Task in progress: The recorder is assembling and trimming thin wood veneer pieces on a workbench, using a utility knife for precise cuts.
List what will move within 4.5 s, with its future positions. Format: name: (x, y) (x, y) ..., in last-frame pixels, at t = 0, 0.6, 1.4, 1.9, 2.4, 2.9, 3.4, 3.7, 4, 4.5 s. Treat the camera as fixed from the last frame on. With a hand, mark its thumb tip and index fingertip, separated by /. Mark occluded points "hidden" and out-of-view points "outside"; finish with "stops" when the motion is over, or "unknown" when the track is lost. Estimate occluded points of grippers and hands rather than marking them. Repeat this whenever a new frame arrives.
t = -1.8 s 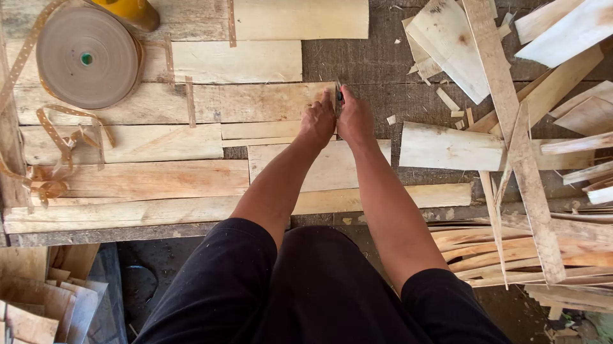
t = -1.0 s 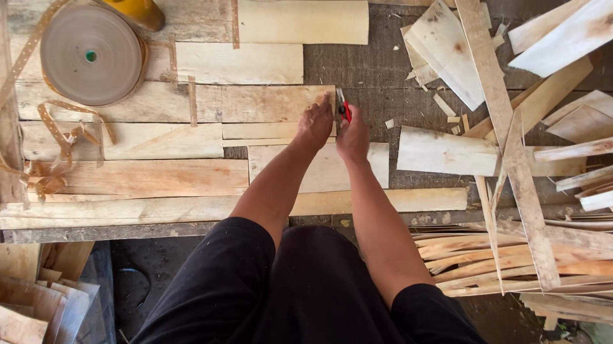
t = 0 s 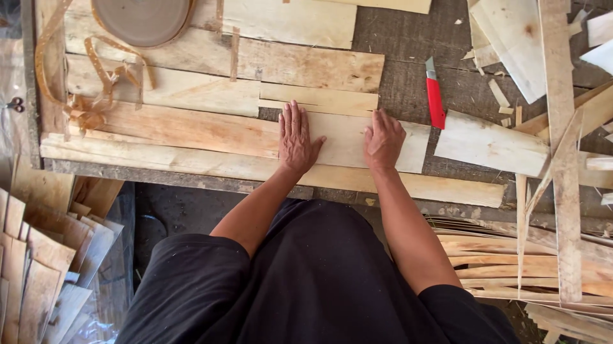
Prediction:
narrow pale yellow veneer strip: (318, 109) (319, 109) (320, 109) (331, 90) stops
wide whitish veneer sheet: (351, 142) (351, 142) (351, 142) (353, 140) (360, 138) (376, 120) stops
small pale rectangular veneer scrap: (486, 56) (486, 56) (486, 56) (486, 56) (486, 56) (486, 56) (486, 56) (506, 39) (539, 37) (543, 57)
left hand: (325, 138)/(301, 108) (296, 127)/(267, 104) (295, 126)/(268, 105) (280, 149)/(275, 126) (294, 152)/(288, 127) (367, 188)/(373, 153) (385, 192)/(379, 150) (388, 189)/(377, 149) (382, 190)/(374, 149) (381, 190)/(375, 150)
right hand: (366, 130)/(376, 109) (368, 128)/(379, 112) (368, 128)/(381, 112) (408, 155)/(433, 142) (404, 158)/(433, 147) (451, 132)/(470, 120) (481, 65)/(498, 53) (489, 52)/(493, 49) (541, 41)/(541, 35) (552, 65)/(547, 60)

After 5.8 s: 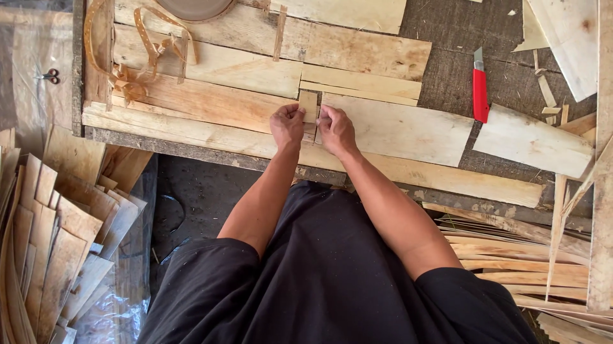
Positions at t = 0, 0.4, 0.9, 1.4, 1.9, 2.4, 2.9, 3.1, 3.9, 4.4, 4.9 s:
small pale rectangular veneer scrap: (308, 107) (309, 106) (334, 114) (511, 83) (528, 51) stops
long pointed veneer offcut: (588, 182) (588, 182) (588, 182) (588, 182) (606, 121) outside (438, 134) (441, 135) (529, 105) stops
left hand: (302, 108)/(298, 106) (302, 107)/(298, 105) (339, 117)/(334, 111) (378, 151)/(374, 147) (390, 151)/(387, 148) (394, 152)/(392, 147) (421, 113)/(423, 105) (422, 110)/(417, 111) (421, 125)/(415, 126) stops
right hand: (318, 120)/(322, 107) (316, 119)/(321, 105) (344, 122)/(347, 129) (541, 91)/(537, 93) (562, 154)/(582, 150) (592, 156)/(594, 156) (448, 159)/(440, 155) (456, 160)/(451, 158) (608, 115)/outside (610, 114)/outside outside

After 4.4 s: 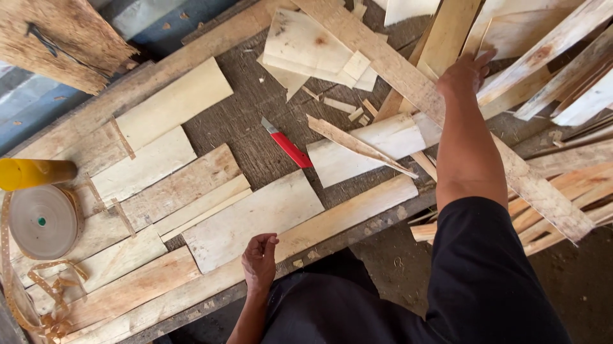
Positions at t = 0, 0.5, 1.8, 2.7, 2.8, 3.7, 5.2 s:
tan rectangular veneer piece: (517, 33) (539, 25) hidden (233, 238) (231, 255) (162, 296) (172, 282)
left hand: (273, 236)/(273, 234) (275, 235)/(274, 234) (306, 251)/(304, 242) (235, 231)/(236, 217) (231, 245)/(229, 230) (151, 289)/(148, 281) (166, 284)/(165, 277)
right hand: (447, 82)/(477, 53) (465, 74)/(497, 40) (460, 34)/(463, 31) (285, 255)/(265, 246) (263, 252)/(262, 228) (209, 252)/(207, 242) (214, 247)/(219, 243)

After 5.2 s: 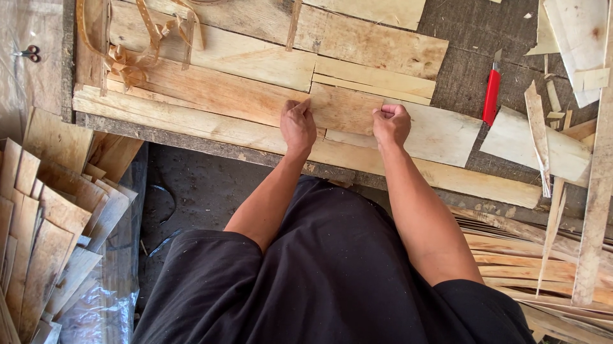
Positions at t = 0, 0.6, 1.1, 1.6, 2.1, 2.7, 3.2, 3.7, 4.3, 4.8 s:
red utility knife: (491, 92) (491, 92) (491, 92) (491, 92) (486, 75) (453, 74) (341, 112) (335, 114) (333, 112) (329, 108)
left hand: (308, 107)/(308, 100) (307, 107)/(307, 98) (308, 110)/(315, 99) (335, 118)/(318, 101) (326, 111)/(326, 89) (335, 127)/(331, 107) (331, 122)/(333, 106) (325, 126)/(327, 103) (320, 125)/(325, 102) (317, 123)/(325, 100)
right hand: (375, 111)/(382, 110) (374, 108)/(382, 108) (374, 107)/(381, 108) (370, 105)/(379, 104) (474, 85)/(502, 72) (446, 83)/(455, 80) (333, 129)/(347, 105) (332, 131)/(341, 110) (332, 130)/(338, 105) (328, 125)/(332, 103)

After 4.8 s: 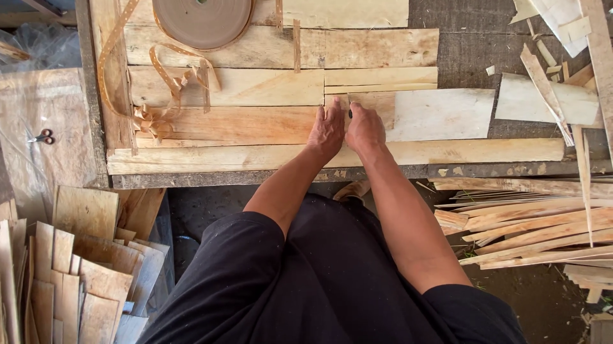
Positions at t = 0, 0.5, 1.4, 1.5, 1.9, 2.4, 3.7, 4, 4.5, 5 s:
left hand: (339, 131)/(342, 108) (338, 130)/(341, 107) (341, 131)/(341, 108) (342, 131)/(340, 108) (339, 131)/(340, 108) (339, 133)/(339, 110) (340, 130)/(336, 114) (340, 130)/(337, 115) (342, 130)/(337, 118) (340, 130)/(335, 120)
right hand: (355, 128)/(354, 108) (356, 134)/(356, 115) (351, 124)/(354, 104) (350, 124)/(354, 104) (352, 123)/(355, 103) (352, 127)/(349, 113) (365, 104)/(354, 98) stops

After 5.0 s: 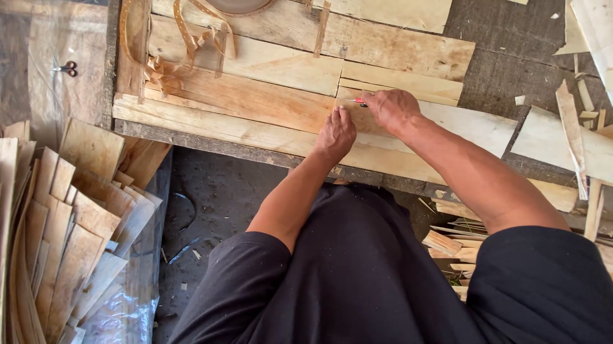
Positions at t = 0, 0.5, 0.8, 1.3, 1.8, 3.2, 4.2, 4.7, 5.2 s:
red utility knife: (364, 102) (375, 102) (378, 105) (401, 103) (474, 126) stops
tan rectangular veneer piece: (367, 116) (371, 113) (371, 114) (375, 114) (379, 117) (413, 119) (522, 110) (506, 106) (506, 106)
tiny tan veneer patch: hidden hidden hidden hidden hidden (376, 96) (339, 80) (355, 101) (355, 92)
left hand: (346, 127)/(344, 117) (346, 126)/(343, 112) (346, 127)/(344, 115) (347, 127)/(345, 117) (350, 118)/(354, 112) (388, 101)/(388, 100) (337, 80)/(333, 66) (359, 103)/(351, 86) (331, 117)/(340, 101)
right hand: (375, 105)/(370, 99) (392, 107)/(386, 103) (394, 111)/(383, 103) (416, 112)/(400, 101) (451, 117)/(460, 109) (438, 113)/(433, 125) (543, 135)/(544, 138) (363, 113)/(367, 96) (364, 100)/(365, 91)

